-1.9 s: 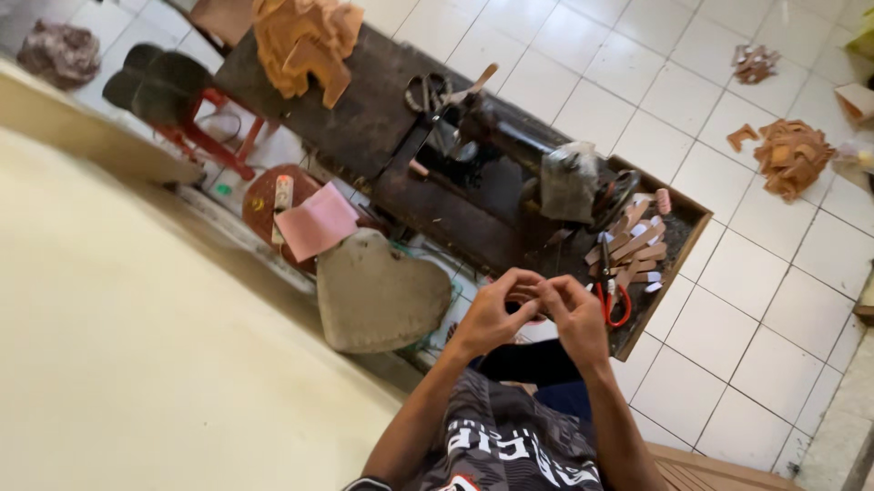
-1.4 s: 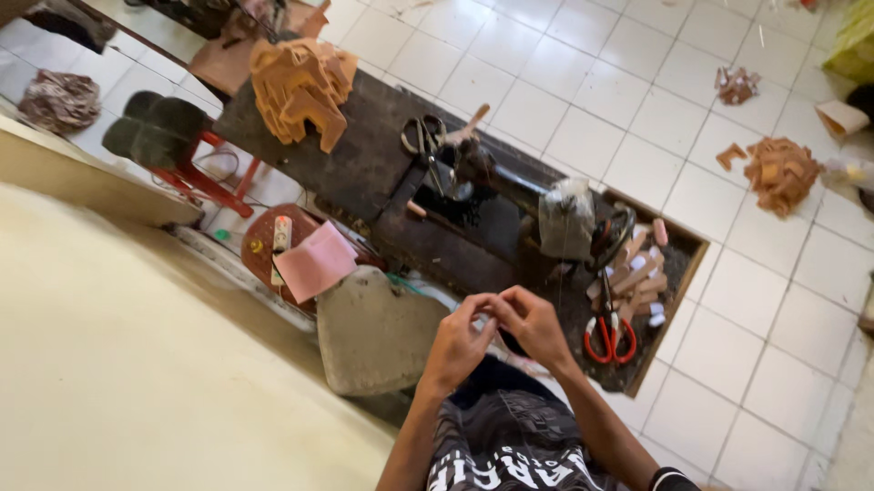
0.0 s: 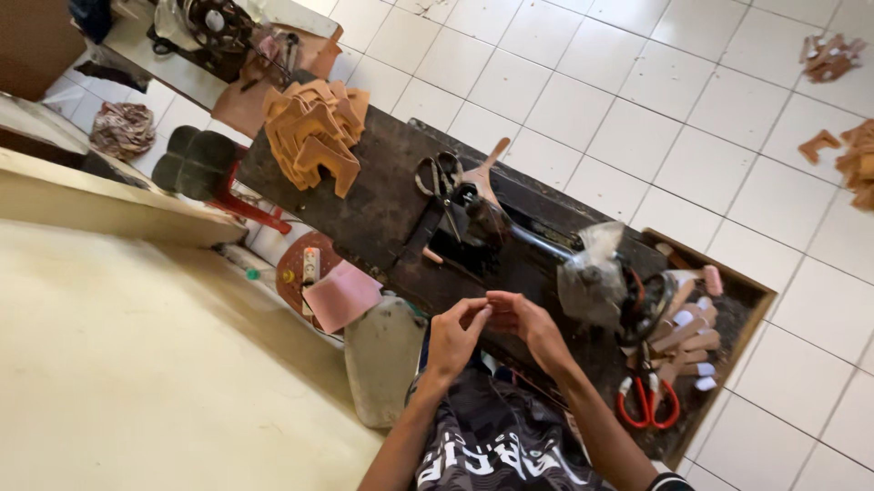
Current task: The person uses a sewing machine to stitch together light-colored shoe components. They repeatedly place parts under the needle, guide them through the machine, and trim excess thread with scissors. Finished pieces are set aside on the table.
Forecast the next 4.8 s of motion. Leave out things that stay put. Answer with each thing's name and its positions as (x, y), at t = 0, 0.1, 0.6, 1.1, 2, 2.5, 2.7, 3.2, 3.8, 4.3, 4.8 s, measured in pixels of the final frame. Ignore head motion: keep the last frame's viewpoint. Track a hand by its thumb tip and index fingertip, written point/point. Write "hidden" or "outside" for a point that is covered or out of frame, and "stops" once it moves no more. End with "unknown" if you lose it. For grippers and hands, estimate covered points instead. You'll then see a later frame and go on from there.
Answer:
black scissors with wrapped handles: (442, 192) (442, 192) (442, 192) (442, 192) (456, 237) (474, 300) (513, 310) (543, 304) (534, 294) (541, 307) (541, 307)
left hand: (487, 309)/(485, 300) (475, 301)/(471, 292) (448, 241)/(448, 227) (460, 211)/(471, 192) (454, 217)/(466, 228) (456, 240)/(467, 246) (463, 242)/(468, 245) (473, 222)/(476, 210) (490, 188)/(493, 169) (482, 178)/(484, 168) (492, 222)/(497, 213)
right hand: (520, 297)/(489, 295) (498, 290)/(475, 289) (457, 255)/(469, 236) (476, 238)/(481, 239) (489, 267)/(483, 253) (466, 319)/(490, 287) (511, 313)/(537, 292) (539, 307)/(562, 298) (530, 294)/(543, 289) (517, 209)/(520, 198) (517, 222)/(527, 215)

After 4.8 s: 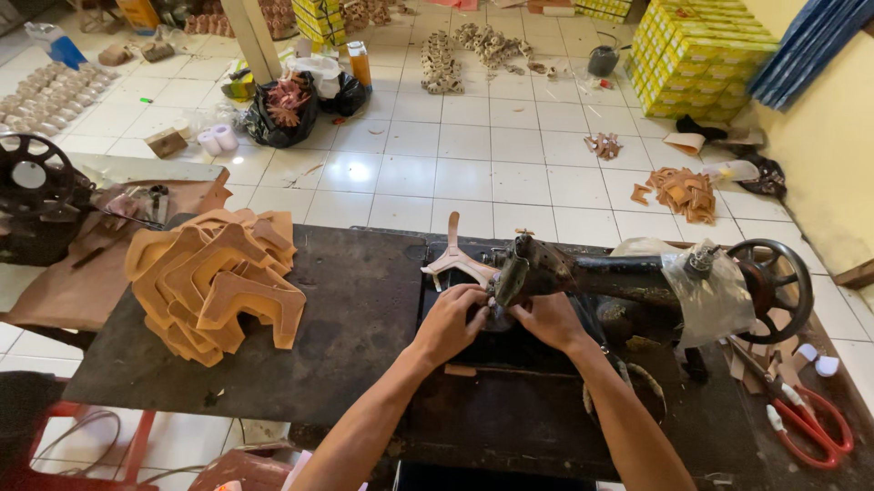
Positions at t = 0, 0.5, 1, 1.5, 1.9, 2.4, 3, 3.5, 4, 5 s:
left hand: (486, 313)/(486, 300) (485, 311)/(485, 299) (479, 314)/(484, 301) (477, 318)/(482, 305) (436, 298)/(425, 282) (433, 293)/(431, 285) (411, 275)/(393, 245) (416, 271)/(395, 232) (422, 275)/(401, 228) (424, 272)/(419, 252)
right hand: (506, 307)/(511, 296) (504, 305)/(510, 295) (505, 309)/(506, 297) (504, 311)/(506, 295) (503, 313)/(505, 300) (499, 314)/(501, 299) (499, 312)/(495, 286) (497, 310)/(496, 292) (497, 309)/(495, 283) (501, 307)/(503, 292)

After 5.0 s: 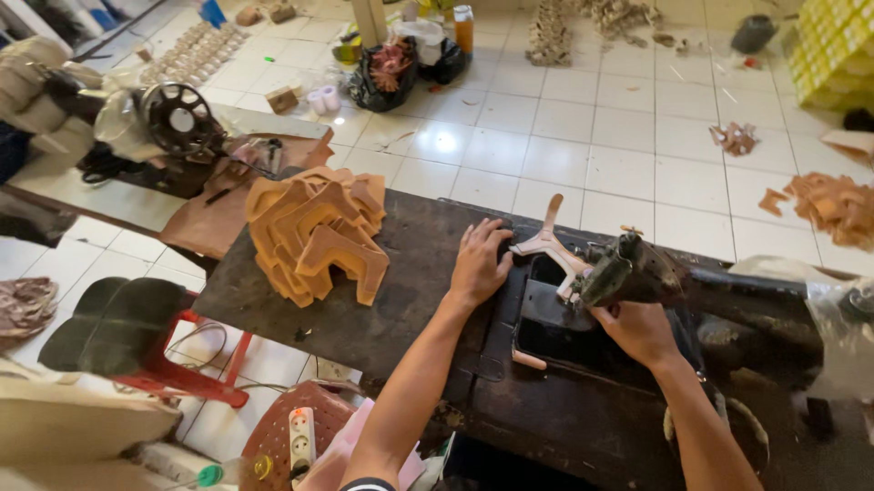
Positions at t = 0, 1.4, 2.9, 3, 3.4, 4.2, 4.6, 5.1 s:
left hand: (510, 254)/(509, 233) (518, 250)/(515, 231) (481, 262)/(479, 244) (524, 290)/(527, 269) (551, 318)/(560, 295) (520, 312)/(535, 280) (534, 315)/(544, 283) (536, 307)/(542, 279)
right hand: (588, 304)/(594, 288) (592, 301)/(607, 301) (565, 372)/(588, 339) (564, 373)/(587, 340) (562, 376)/(586, 343) (549, 424)/(554, 410) (549, 424)/(556, 406) (546, 409)/(550, 385)

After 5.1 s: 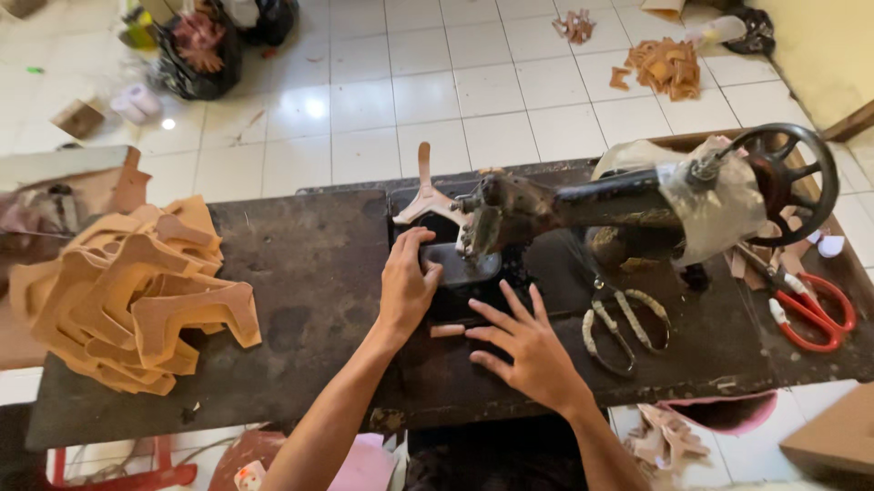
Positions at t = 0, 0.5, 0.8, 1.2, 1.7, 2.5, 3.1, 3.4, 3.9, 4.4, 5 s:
tan Y-shaped sandal strap: (195, 306) (195, 306) (195, 306) (195, 306) (195, 306) (211, 319) (511, 337) (520, 333) (444, 286) (470, 318) (470, 342)
left hand: (434, 263)/(429, 233) (428, 261)/(432, 243) (433, 265)/(436, 246) (455, 277)/(452, 254) (449, 272)/(447, 256) (236, 286)/(228, 264) (482, 303)/(482, 288) (480, 317)/(495, 320) (403, 305)/(408, 285) (480, 302)/(479, 290) (478, 289)/(479, 304)
right hand: (474, 359)/(471, 334) (470, 361)/(469, 336) (475, 363)/(471, 348) (475, 367)/(470, 350) (478, 373)/(498, 367) (471, 333)/(477, 318) (491, 297)/(488, 290) (497, 302)/(491, 308) (507, 306)/(481, 279) (486, 309)/(476, 286) (497, 314)/(475, 308)

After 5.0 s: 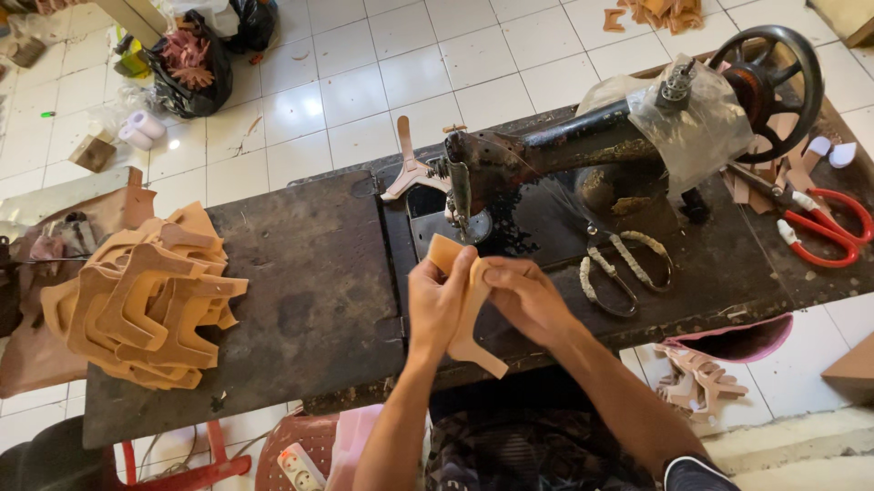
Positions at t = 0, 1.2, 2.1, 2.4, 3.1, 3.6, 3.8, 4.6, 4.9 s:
tan Y-shaped sandal strap: (464, 303) (497, 269) (504, 266) (503, 264) (504, 262) (505, 262) (503, 259) (503, 243) (496, 236)
left hand: (469, 252)/(474, 267) (472, 278)/(474, 263) (472, 271)/(471, 257) (471, 265)/(470, 253) (474, 263)/(471, 252) (475, 262)/(471, 253) (473, 263)/(469, 255) (467, 254)/(466, 241) (440, 222)/(437, 213)
right hand: (493, 274)/(471, 272) (474, 247)/(487, 227) (491, 211)/(500, 223) (484, 194)/(483, 128) (506, 203)/(510, 211) (495, 210)/(484, 212) (491, 201)/(488, 208) (586, 243)/(592, 225) (611, 275)/(625, 238)

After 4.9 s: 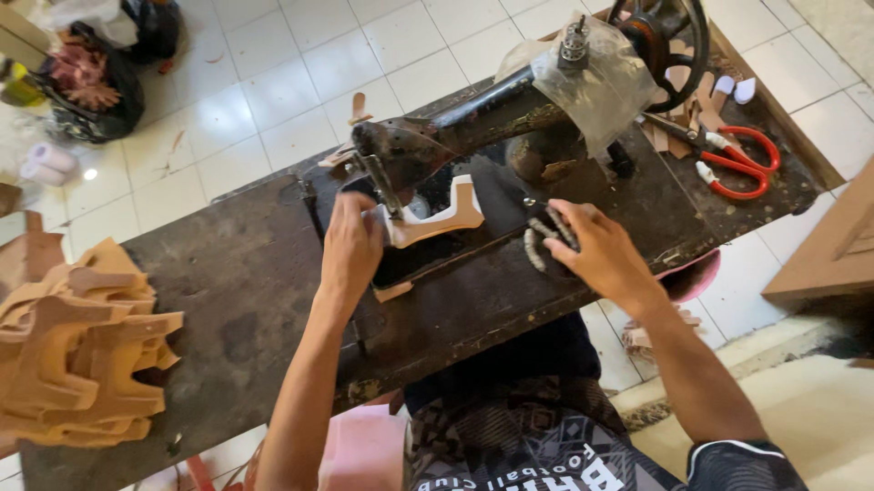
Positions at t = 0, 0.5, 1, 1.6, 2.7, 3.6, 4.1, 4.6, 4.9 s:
black scissors with wrapped handles: (542, 222) (469, 227) (459, 216) (452, 221) (473, 212) (490, 227) stops
pale Y-shaped sandal strap: (354, 140) (338, 144) (303, 165) (290, 164) (255, 174) (231, 191) (231, 192) (249, 185) (273, 146)
left hand: (374, 214)/(369, 205) (389, 170)/(385, 157) (381, 153)/(369, 127) (382, 154)/(369, 129) (238, 183)/(234, 187) (312, 205)/(283, 172) (314, 205)/(289, 170) (321, 207)/(299, 175) (324, 173)/(314, 144)
right hand: (549, 239)/(557, 201) (467, 248)/(501, 230) (461, 235)/(486, 209) (459, 242)/(482, 214) (474, 227)/(494, 190) (499, 232)/(511, 188) stops

